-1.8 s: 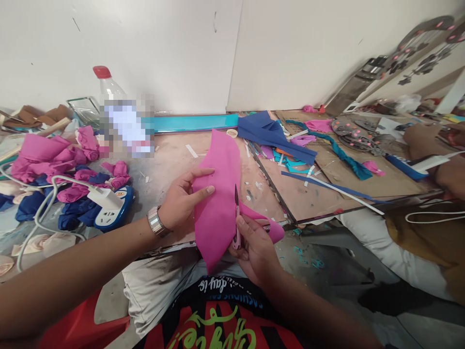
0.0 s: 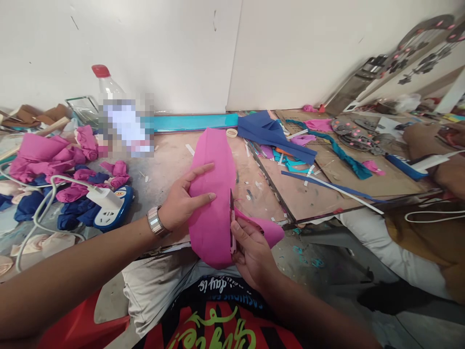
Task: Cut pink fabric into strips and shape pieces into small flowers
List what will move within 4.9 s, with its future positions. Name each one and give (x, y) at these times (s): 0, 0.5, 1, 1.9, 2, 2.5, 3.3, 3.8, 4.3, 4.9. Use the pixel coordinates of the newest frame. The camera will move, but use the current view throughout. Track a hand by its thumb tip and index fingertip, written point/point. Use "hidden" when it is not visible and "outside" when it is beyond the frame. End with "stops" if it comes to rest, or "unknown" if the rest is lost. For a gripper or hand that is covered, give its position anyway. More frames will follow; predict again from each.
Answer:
pink fabric strip: (214, 197) (214, 197) (213, 198) (214, 200) (214, 200) (214, 199) (215, 198) (199, 179) (198, 189) (195, 193)
thread snips: (232, 217) (233, 217) (233, 217) (235, 211) (235, 210) (236, 208) (237, 203) (220, 172) (214, 162) (211, 173)
pink fabric offcut: (266, 228) (265, 226) (265, 226) (264, 219) (265, 219) (265, 222) (264, 218) (268, 182) (265, 157) (276, 182)
left hand: (218, 194)/(215, 165) (219, 195)/(215, 165) (219, 195)/(214, 165) (220, 200)/(216, 167) (220, 200)/(217, 168) (221, 201)/(217, 167) (217, 195)/(215, 166) (190, 163)/(191, 140) (188, 157)/(179, 141) (193, 158)/(194, 152)
right hand: (231, 221)/(225, 221) (229, 219)/(223, 217) (230, 219)/(223, 218) (234, 214)/(228, 220) (235, 212)/(228, 217) (234, 212)/(225, 205) (233, 206)/(227, 205) (217, 184)/(215, 173) (214, 167)/(205, 155) (211, 174)/(210, 182)

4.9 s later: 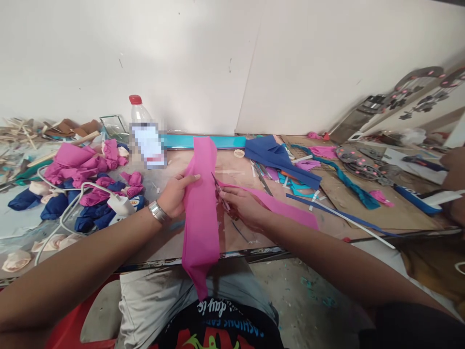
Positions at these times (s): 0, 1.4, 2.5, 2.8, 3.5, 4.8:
right hand: (218, 192)/(217, 199) (214, 186)/(212, 196) (212, 188)/(212, 197) (212, 187)/(212, 195) (211, 187)/(211, 195) (216, 182)/(215, 193)

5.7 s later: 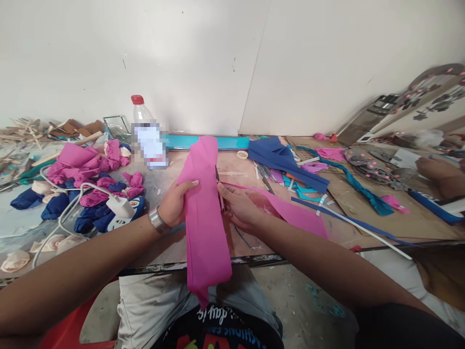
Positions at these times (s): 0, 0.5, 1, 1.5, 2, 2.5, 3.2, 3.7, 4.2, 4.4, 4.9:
pink fabric strip: (206, 214) (204, 215) (208, 218) (207, 218) (207, 224) (205, 224) (206, 222) (205, 223) (206, 227) stops
right hand: (216, 184)/(214, 193) (217, 184)/(215, 194) (220, 180)/(216, 189) (219, 182)/(213, 188) (224, 178)/(221, 195) stops

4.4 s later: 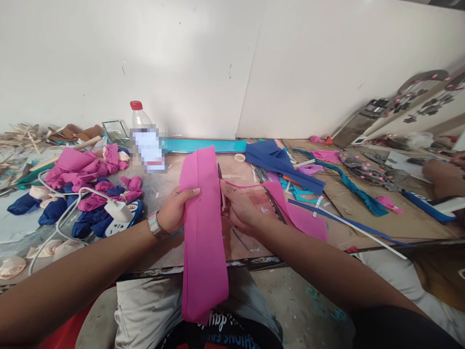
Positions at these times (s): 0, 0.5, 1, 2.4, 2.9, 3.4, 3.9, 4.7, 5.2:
right hand: (221, 181)/(219, 194) (221, 182)/(219, 193) (222, 180)/(219, 192) (225, 177)/(223, 192) (219, 184)/(221, 201) (216, 186)/(212, 199) (215, 188)/(208, 191) (214, 190)/(210, 195) (214, 191)/(206, 193)

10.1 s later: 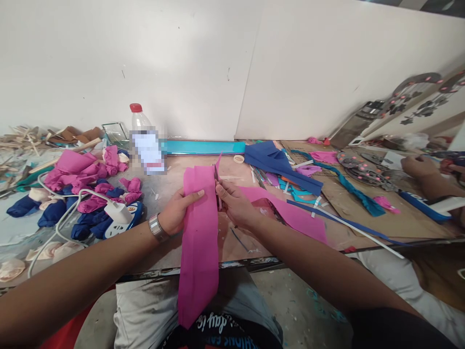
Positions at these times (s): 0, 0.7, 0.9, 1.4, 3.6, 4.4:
pink fabric strip: (199, 242) (195, 241) (195, 241) (197, 242) (241, 132) (220, 122)
thread snips: (217, 185) (216, 186) (216, 186) (216, 185) (298, 85) (219, 127)
left hand: (207, 192)/(210, 189) (207, 192)/(209, 191) (206, 192)/(209, 190) (207, 192)/(210, 191) (206, 187)/(206, 194) (202, 183)/(210, 191)
right hand: (216, 186)/(211, 191) (214, 185)/(214, 195) (214, 185)/(212, 194) (214, 185)/(211, 192) (286, 85)/(273, 90) (214, 130)/(216, 128)

